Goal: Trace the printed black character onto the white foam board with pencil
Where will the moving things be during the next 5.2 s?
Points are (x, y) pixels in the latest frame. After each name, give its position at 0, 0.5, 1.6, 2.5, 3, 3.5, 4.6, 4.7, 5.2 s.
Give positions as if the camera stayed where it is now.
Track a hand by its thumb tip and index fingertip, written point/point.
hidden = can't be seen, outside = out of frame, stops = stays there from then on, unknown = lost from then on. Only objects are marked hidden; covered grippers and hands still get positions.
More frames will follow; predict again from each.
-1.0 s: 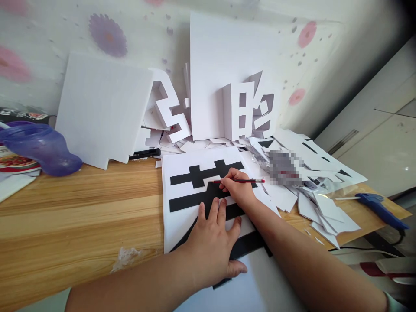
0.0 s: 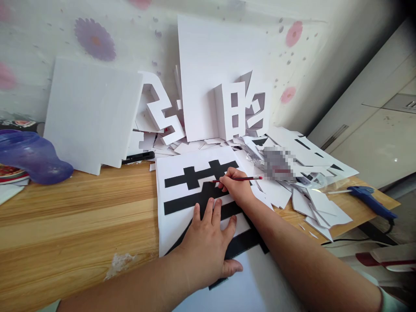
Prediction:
red pencil: (238, 179) (239, 177) (231, 184) (233, 184) (232, 191) (228, 198) (190, 223) stops
right hand: (221, 179)/(226, 182) (227, 177)/(232, 180) (215, 184)/(218, 186) (216, 183)/(221, 187) (214, 188)/(220, 190) (208, 193)/(211, 195) (174, 219)/(167, 215) (174, 219)/(166, 216) (177, 218)/(169, 216)

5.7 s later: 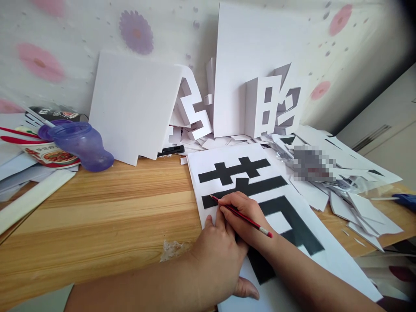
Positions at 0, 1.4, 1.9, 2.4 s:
red pencil: (240, 216) (248, 216) (254, 216) (266, 209)
right hand: (225, 209)/(219, 206) (231, 205)/(226, 206) (237, 203)/(231, 202) (246, 198)/(242, 199)

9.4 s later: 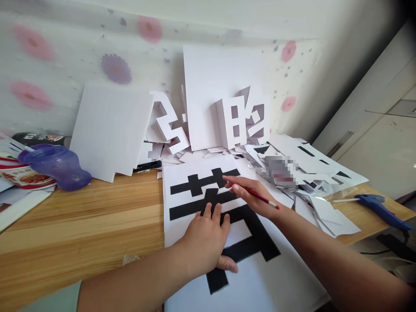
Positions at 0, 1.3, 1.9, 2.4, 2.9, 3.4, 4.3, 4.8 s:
red pencil: (254, 193) (242, 183) (247, 184) (245, 186) (252, 184) stops
right hand: (233, 189)/(223, 181) (230, 185)/(234, 187) (232, 184)/(238, 187) (232, 187)/(237, 190) (237, 184)/(242, 187) (236, 186)/(239, 189) (237, 180)/(241, 184) (239, 183)/(243, 185)

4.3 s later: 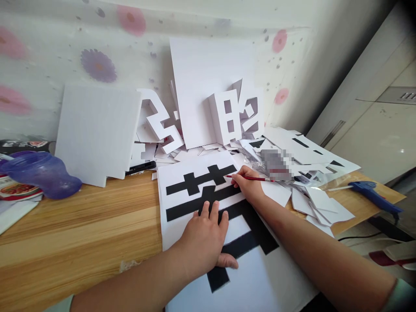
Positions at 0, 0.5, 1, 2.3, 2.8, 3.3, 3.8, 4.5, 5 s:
red pencil: (249, 178) (249, 178) (251, 178) (258, 176) (255, 168) (253, 168) (256, 170) (241, 178) (237, 181)
right hand: (234, 176)/(238, 179) (236, 179)/(239, 181) (236, 175)/(240, 179) (246, 173)/(249, 176) (244, 167)/(248, 168) (241, 166)/(244, 169) (246, 169)/(250, 171) (228, 177)/(229, 178) (228, 178)/(229, 181)

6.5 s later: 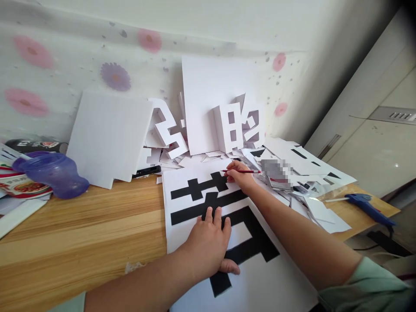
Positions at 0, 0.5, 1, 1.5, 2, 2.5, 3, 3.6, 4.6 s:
red pencil: (242, 172) (241, 174) (240, 175) (244, 174) (229, 182) (228, 182) (233, 180) (234, 180) (232, 177)
right hand: (229, 171)/(230, 171) (227, 174)/(227, 175) (229, 175)/(230, 177) (231, 175)/(232, 178) (218, 180)/(216, 180) (219, 180)/(219, 181) (224, 176)/(224, 179) (224, 177)/(223, 178) (219, 178)/(218, 179)

